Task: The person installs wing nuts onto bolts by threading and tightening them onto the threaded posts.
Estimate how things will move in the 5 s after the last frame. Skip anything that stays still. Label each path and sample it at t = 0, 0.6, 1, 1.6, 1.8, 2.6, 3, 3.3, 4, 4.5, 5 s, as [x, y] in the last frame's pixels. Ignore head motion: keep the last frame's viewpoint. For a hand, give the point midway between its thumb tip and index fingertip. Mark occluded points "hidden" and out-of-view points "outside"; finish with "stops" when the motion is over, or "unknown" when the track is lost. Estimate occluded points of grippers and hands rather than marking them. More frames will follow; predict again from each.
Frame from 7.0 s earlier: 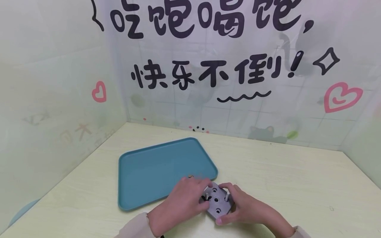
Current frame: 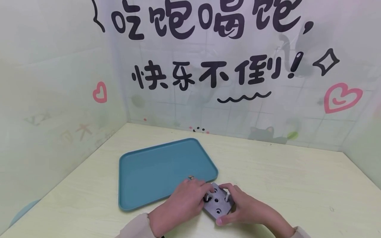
left hand: [202, 196] [204, 200] [204, 199] [205, 197] [205, 200] [201, 199] [200, 201] [205, 204] [204, 203] [203, 203] [207, 205]

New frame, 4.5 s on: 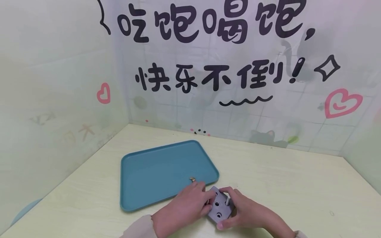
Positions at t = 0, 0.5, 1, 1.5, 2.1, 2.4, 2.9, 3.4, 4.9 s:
brass wing nut: [193, 180] [193, 180] [193, 180] [193, 180] [193, 180] hidden hidden hidden [229, 196]
right hand: [213, 205] [215, 206] [211, 198] [204, 180] [190, 180] [184, 182] [183, 181] [187, 177] [223, 196]

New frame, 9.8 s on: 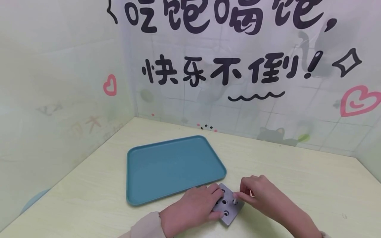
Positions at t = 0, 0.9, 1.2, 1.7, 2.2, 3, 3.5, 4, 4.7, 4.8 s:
right hand: [232, 195] [232, 196] [235, 196] [236, 193] [232, 195] [235, 190] [234, 195] [238, 190] [232, 195] [233, 195]

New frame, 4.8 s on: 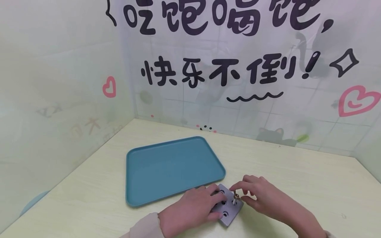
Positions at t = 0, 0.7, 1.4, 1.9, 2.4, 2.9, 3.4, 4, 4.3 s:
right hand: [231, 196] [234, 193] [235, 194] [232, 197] [239, 191] [234, 193] [235, 192] [233, 198] [236, 197]

